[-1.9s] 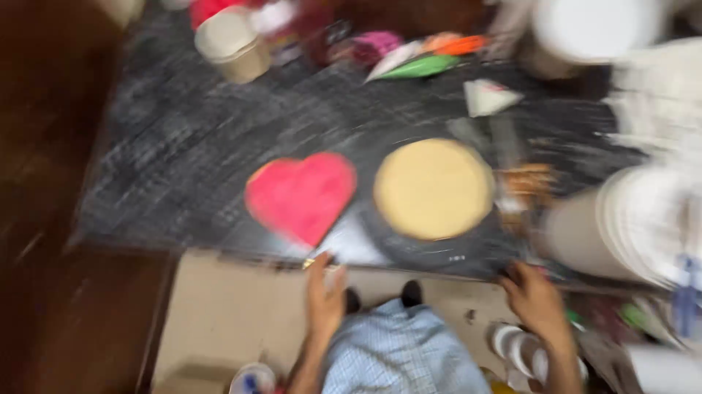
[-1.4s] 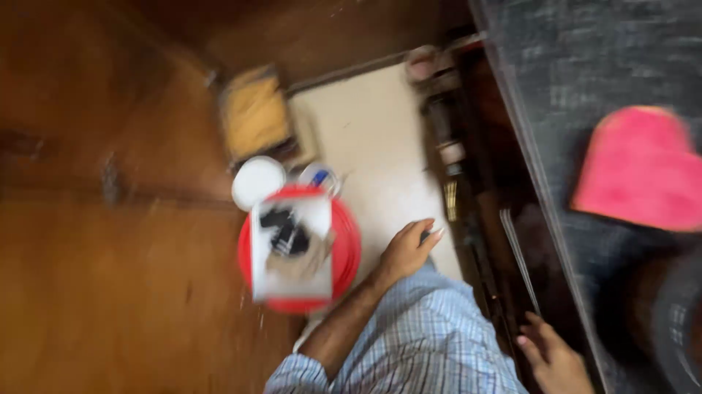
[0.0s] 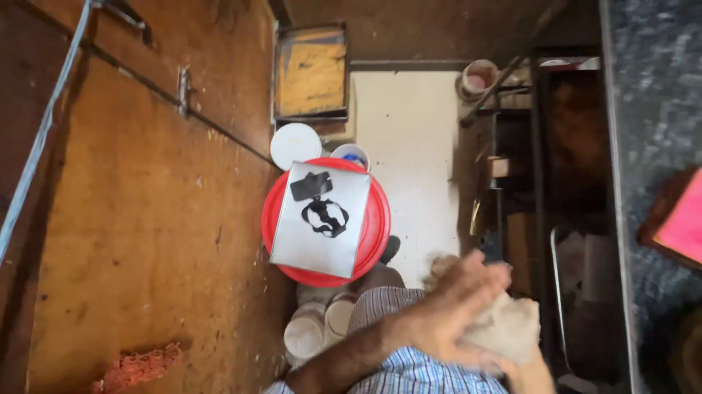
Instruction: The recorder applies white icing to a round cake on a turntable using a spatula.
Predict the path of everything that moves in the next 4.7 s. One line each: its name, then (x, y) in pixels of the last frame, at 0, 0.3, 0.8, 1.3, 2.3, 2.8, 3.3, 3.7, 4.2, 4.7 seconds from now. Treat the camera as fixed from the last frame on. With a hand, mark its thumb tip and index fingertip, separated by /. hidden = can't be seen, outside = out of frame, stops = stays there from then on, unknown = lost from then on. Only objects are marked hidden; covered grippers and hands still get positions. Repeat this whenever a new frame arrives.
beige cloth: (499, 317) (515, 280) (506, 276) (541, 275) (575, 323) (631, 208) (681, 105) stops
left hand: (489, 363)/(502, 280) (574, 335)/(570, 291) (521, 249)/(551, 270) (545, 282)/(552, 290) (647, 325)/(653, 319) unknown
right hand: (518, 290)/(485, 268) (559, 293)/(543, 284) (544, 311)/(558, 280) (562, 311)/(580, 300) (681, 343)/(665, 332) outside outside outside outside outside

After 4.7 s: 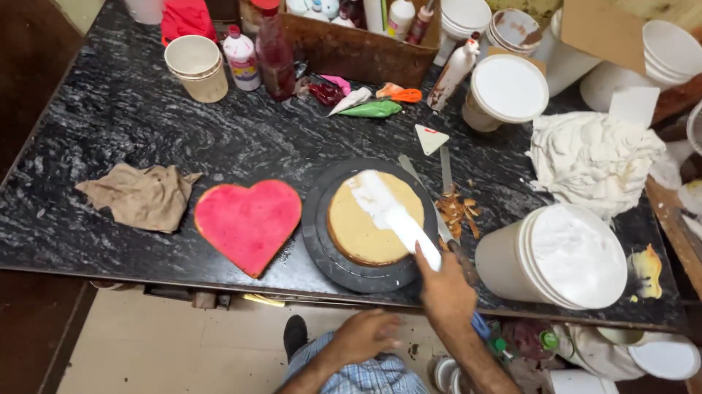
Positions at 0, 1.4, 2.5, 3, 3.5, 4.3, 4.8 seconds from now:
blue-handled icing spatula: (428, 254) (423, 248) (289, 279) (270, 266) (255, 291) (147, 297) (332, 354)
beige cloth: (143, 196) (143, 196) (143, 196) (158, 207) (152, 314) (102, 275) hidden
left hand: (400, 349)/(397, 327) (336, 277)/(337, 271) (131, 213)/(84, 203) (125, 212)/(117, 209) (89, 329)/(116, 291) (91, 284)/(100, 271) unknown
right hand: (433, 281)/(415, 244) (437, 289)/(430, 258) (301, 309)/(298, 285) (283, 309)/(271, 281) (261, 315)/(256, 319) (195, 316)/(198, 301) (278, 372)/(282, 361)

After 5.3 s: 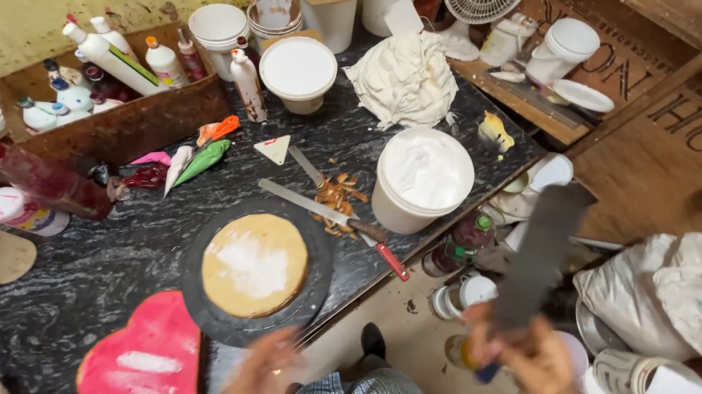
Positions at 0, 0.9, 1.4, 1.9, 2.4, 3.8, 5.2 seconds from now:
blue-handled icing spatula: (521, 295) (493, 173) (489, 212) (522, 199) (481, 237) (495, 242) (484, 277)
white bucket of icing: (422, 181) (409, 194) (410, 192) (414, 193) (416, 192) (425, 204) (435, 212)
left hand: (340, 344)/(337, 313) (391, 174)/(376, 181) (420, 182)/(392, 189) (423, 181)/(390, 186) (426, 190)/(396, 196) (431, 209)/(404, 212) (437, 225)/(408, 215)
right hand: (493, 346)/(480, 318) (484, 198)/(452, 173) (464, 244)/(448, 220) (481, 247)/(488, 235) (447, 277)/(445, 247) (457, 306)/(451, 289) (486, 291)/(461, 268)

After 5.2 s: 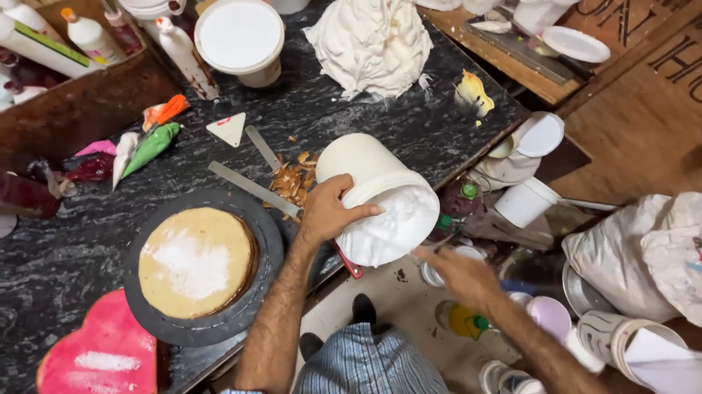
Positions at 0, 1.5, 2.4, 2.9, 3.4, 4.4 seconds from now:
blue-handled icing spatula: (439, 260) (260, 269) (257, 294) (285, 263) (270, 275) (247, 296)
white bucket of icing: (377, 197) (352, 173) stops
dark round turntable: (203, 267) (189, 278) (197, 271) stops
left hand: (379, 212)/(350, 201) (193, 347)/(180, 321) (229, 342)/(216, 324) (248, 339)/(236, 319) (237, 339)/(217, 322) (260, 337)/(246, 319)
right hand: (441, 275)/(416, 252) (268, 286)/(244, 263) (282, 307)/(259, 287) (284, 289)/(263, 268) (293, 298)/(269, 278) (270, 315)/(244, 293)

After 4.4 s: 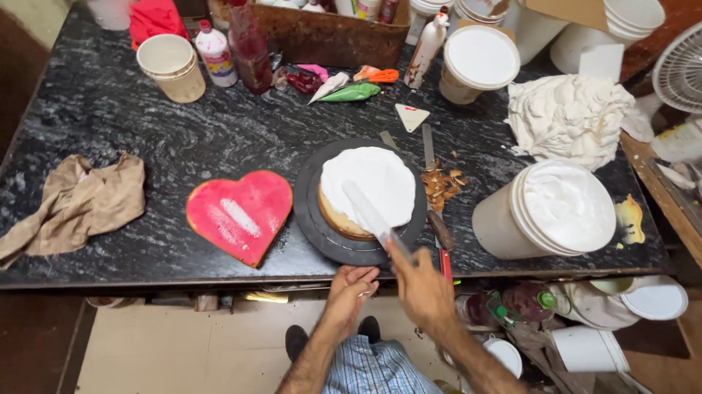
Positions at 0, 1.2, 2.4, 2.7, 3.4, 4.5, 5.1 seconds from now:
blue-handled icing spatula: (395, 243) (406, 254) (399, 242) (418, 229) (404, 240) (421, 231) (383, 241)
left hand: (366, 283)/(356, 262) (363, 283)/(352, 259) (307, 239)/(309, 236) (304, 222)/(309, 230) (383, 315)/(384, 279) (295, 203)/(297, 205) (361, 297)/(342, 269)
right hand: (403, 270)/(394, 239) (414, 272)/(404, 243) (409, 263)/(399, 235) (425, 255)/(417, 228) (411, 267)/(404, 237) (423, 252)/(417, 225) (389, 267)/(383, 238)

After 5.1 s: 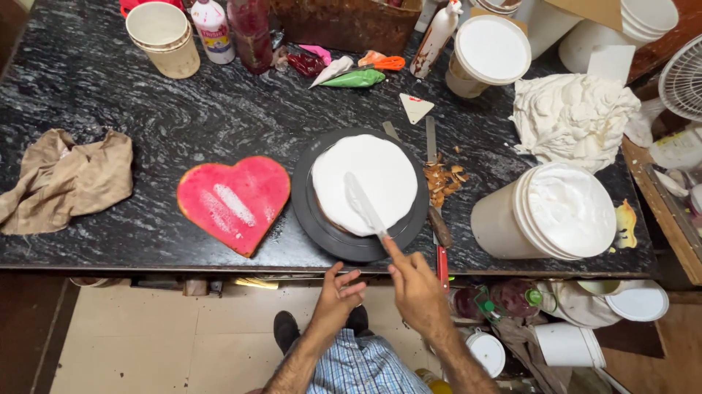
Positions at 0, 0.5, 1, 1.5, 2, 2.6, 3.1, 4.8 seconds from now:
blue-handled icing spatula: (387, 241) (564, 241) (635, 339) (570, 372) (597, 323) (377, 176) (298, 212) (654, 246)
white bucket of icing: (544, 212) (544, 212) (560, 213) (563, 255) (541, 226) stops
dark round turntable: (360, 196) (357, 193) (360, 192) (360, 192) (360, 192) (351, 197) (344, 197) (363, 193)
round sponge cake: (364, 184) (362, 183) (362, 183) (362, 183) (362, 183) (361, 186) (350, 190) (362, 184)
left hand: (359, 295)/(341, 264) (376, 272)/(370, 254) (564, 186)/(532, 191) (603, 266)/(572, 239) (490, 237)/(481, 236) (336, 247)/(333, 240) (312, 236)/(308, 231) (426, 290)/(421, 299)
right hand: (392, 268)/(387, 238) (543, 253)/(550, 234) (641, 386)/(639, 345) (591, 392)/(576, 358) (628, 349)/(605, 327) (426, 175)/(381, 172) (314, 202)/(290, 207) (655, 270)/(660, 237)

